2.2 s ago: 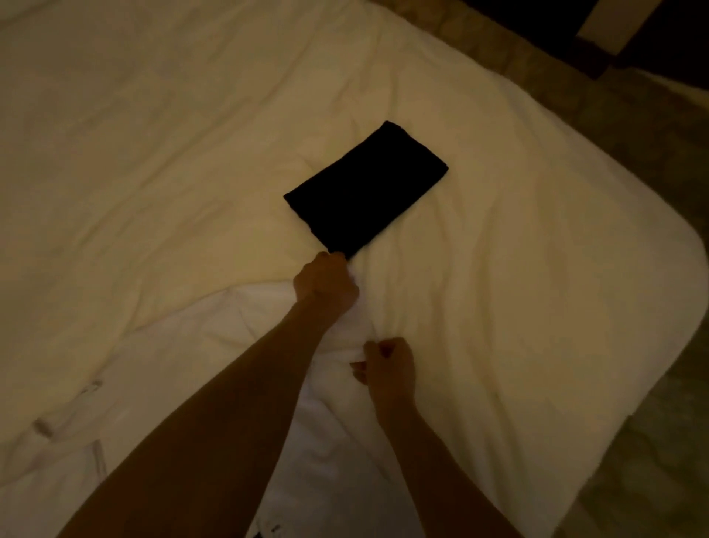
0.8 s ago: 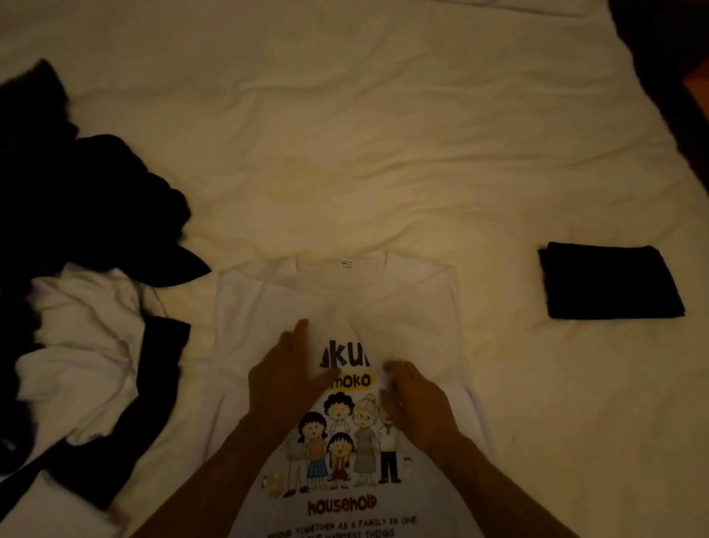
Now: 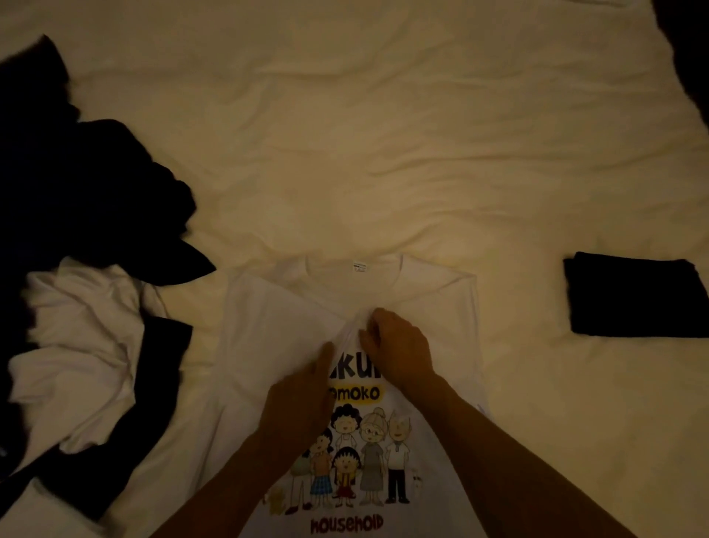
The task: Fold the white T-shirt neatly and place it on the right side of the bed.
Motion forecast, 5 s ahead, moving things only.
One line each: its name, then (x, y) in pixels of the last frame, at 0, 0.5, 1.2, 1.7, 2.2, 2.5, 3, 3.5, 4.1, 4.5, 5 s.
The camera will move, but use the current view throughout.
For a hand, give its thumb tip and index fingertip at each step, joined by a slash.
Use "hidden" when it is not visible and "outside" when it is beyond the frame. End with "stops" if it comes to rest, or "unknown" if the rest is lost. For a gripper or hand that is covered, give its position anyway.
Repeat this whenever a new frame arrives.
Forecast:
white T-shirt with cartoon family print: (348, 449) (349, 440) (351, 413) (350, 419) (349, 417) (349, 419) (356, 392) (356, 447) (356, 459) (354, 453) (357, 442)
left hand: (337, 390)/(330, 343) (288, 266)/(278, 264) (290, 214)/(282, 220) (296, 269)/(280, 245) (273, 247)/(269, 238) (273, 236)/(271, 235) (280, 188)/(271, 187) (286, 370)/(278, 340) (240, 341)/(211, 332) (228, 317)/(229, 333) (248, 290)/(243, 291)
right hand: (361, 326)/(373, 329) (425, 276)/(447, 269) (435, 238)/(449, 226) (384, 327)/(387, 290) (412, 254)/(437, 224) (423, 262)/(436, 246) (449, 218)/(475, 211) (468, 349)/(487, 354) (482, 352)/(505, 342) (481, 318)/(487, 338) (484, 302)/(491, 317)

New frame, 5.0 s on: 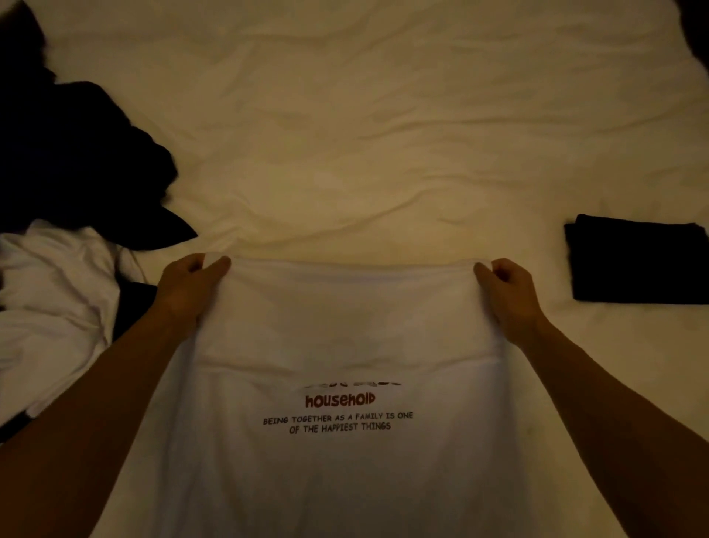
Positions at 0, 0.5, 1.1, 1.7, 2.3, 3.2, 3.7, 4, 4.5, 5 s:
white T-shirt with cartoon family print: (343, 410) (351, 367) (351, 364) (350, 368) (354, 426) (349, 429) (351, 422) (355, 370) (358, 369) (380, 430)
left hand: (229, 254)/(225, 256) (240, 228)/(222, 234) (239, 213)/(235, 228) (231, 207)/(229, 211) (192, 409)/(203, 404) (217, 335)/(216, 343) (214, 312)/(211, 306) (221, 268)/(220, 266) (223, 292)/(221, 288) (213, 457)/(214, 440)
right hand: (479, 266)/(487, 281) (474, 244)/(485, 250) (482, 235)/(489, 241) (484, 225)/(487, 228) (507, 402)/(508, 398) (487, 338)/(497, 350) (494, 305)/(490, 314) (492, 266)/(498, 278) (492, 277)/(493, 276) (545, 397)/(544, 379)

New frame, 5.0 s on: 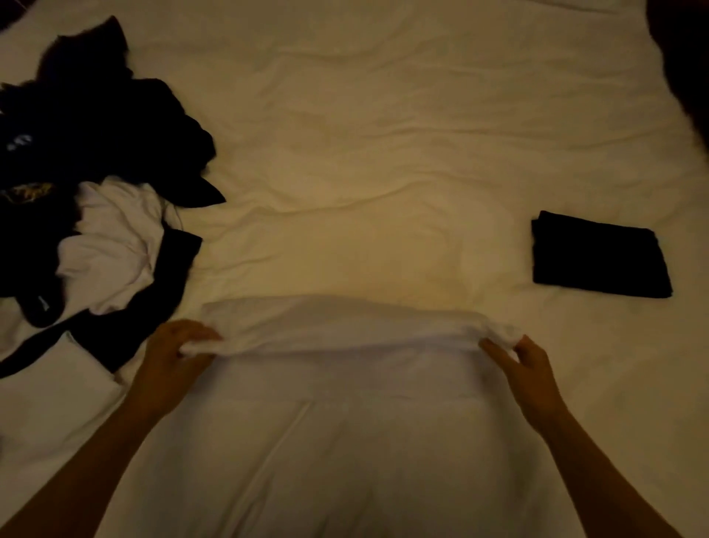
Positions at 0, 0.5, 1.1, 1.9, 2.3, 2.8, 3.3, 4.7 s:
white T-shirt with cartoon family print: (349, 349) (345, 371) (349, 370) (342, 364) (349, 367) (355, 364) (291, 358) (279, 363)
left hand: (222, 343)/(223, 341) (231, 378)/(222, 354) (247, 348)/(224, 328) (207, 324)/(215, 333) (338, 340)/(338, 328) (341, 349)/(342, 357) (203, 313)/(230, 324) (224, 338)/(211, 344)
right hand: (484, 340)/(485, 327) (487, 374)/(483, 357) (455, 354)/(475, 336) (475, 336)/(481, 338) (464, 344)/(478, 346) (453, 334)/(458, 327) (213, 331)/(220, 331) (316, 359)/(328, 371)

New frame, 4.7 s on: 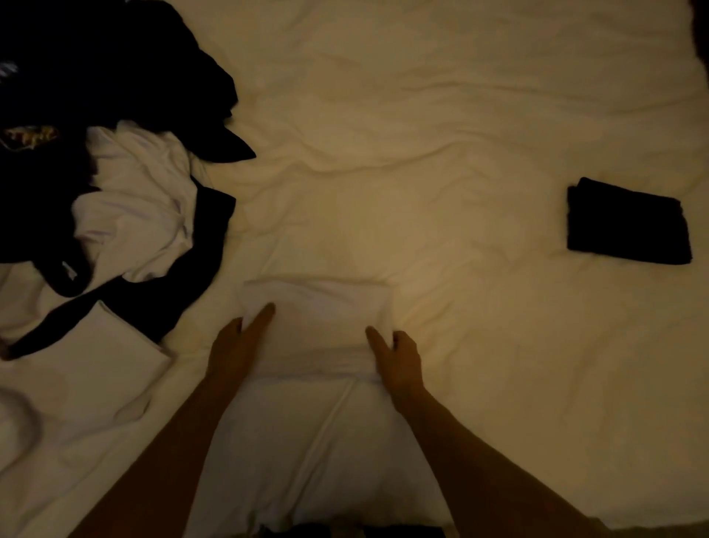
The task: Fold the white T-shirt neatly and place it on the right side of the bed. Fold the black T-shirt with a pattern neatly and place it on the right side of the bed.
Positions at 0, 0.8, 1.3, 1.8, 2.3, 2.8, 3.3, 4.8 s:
white T-shirt with cartoon family print: (318, 329) (589, 368) (677, 336) (650, 335) (668, 333) (668, 333) hidden hidden
black T-shirt with colorful cartoon panels: (35, 186) (35, 186) (35, 186) (35, 186) (35, 186) (35, 186) (35, 186) (27, 170)
left hand: (276, 306)/(252, 312) (624, 347)/(584, 335) outside/(700, 324) (694, 342)/(673, 306) outside/(661, 324) (352, 375)/(324, 357) (104, 416)/(109, 393) (4, 200)/outside
right hand: (369, 326)/(376, 337) outside/(706, 391) outside outside outside (422, 324)/(410, 313) (231, 334)/(219, 319) outside/(16, 138)

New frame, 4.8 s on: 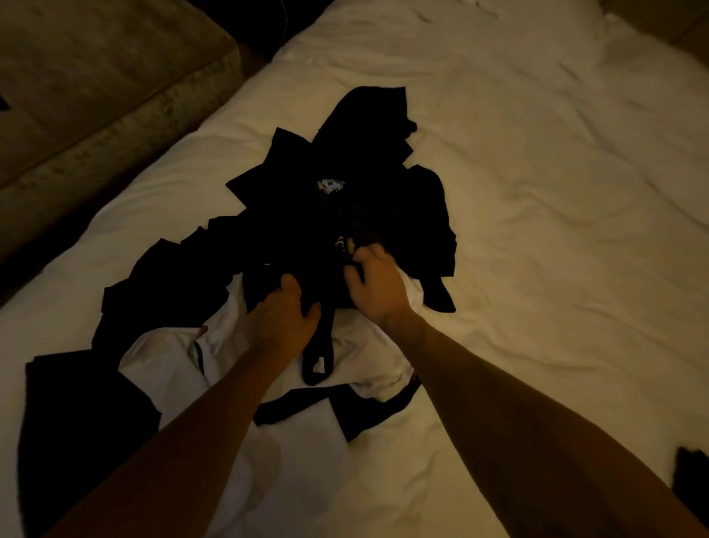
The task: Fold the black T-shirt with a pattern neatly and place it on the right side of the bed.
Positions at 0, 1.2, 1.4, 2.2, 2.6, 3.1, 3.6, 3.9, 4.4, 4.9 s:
black T-shirt with colorful cartoon panels: (310, 261) outside hidden hidden hidden hidden hidden hidden hidden hidden

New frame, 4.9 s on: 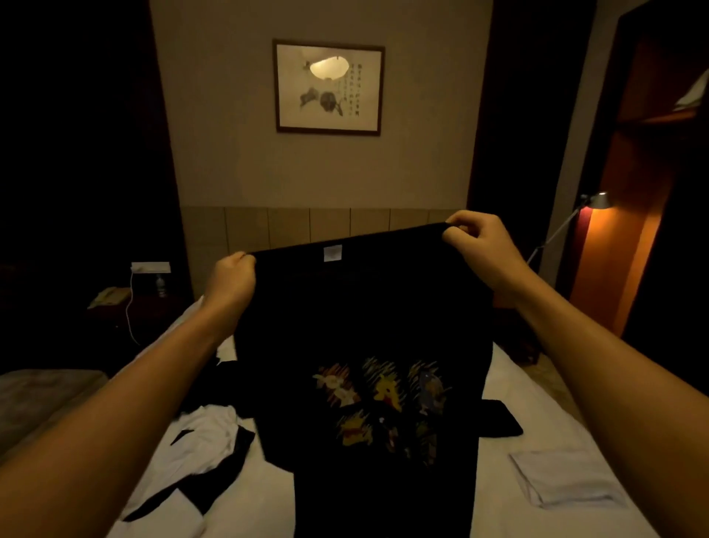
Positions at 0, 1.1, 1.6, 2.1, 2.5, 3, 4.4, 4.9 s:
black T-shirt with colorful cartoon panels: (374, 416) (338, 508) (341, 476) (345, 485) (345, 489) (331, 482) (323, 470) (321, 469)
left hand: (247, 262)/(264, 270) (291, 419)/(286, 436) (311, 399)/(308, 410) (319, 404)/(316, 413) (315, 411)/(307, 423) (269, 449)/(270, 464) (243, 482)/(238, 492) (209, 444)/(206, 445)
right hand: (440, 229)/(435, 239) (386, 452)/(396, 456) (375, 388)/(398, 402) (372, 403)/(390, 415) (370, 408)/(384, 414) (270, 442)/(271, 434) (263, 427)/(266, 421) (267, 423)/(270, 414)

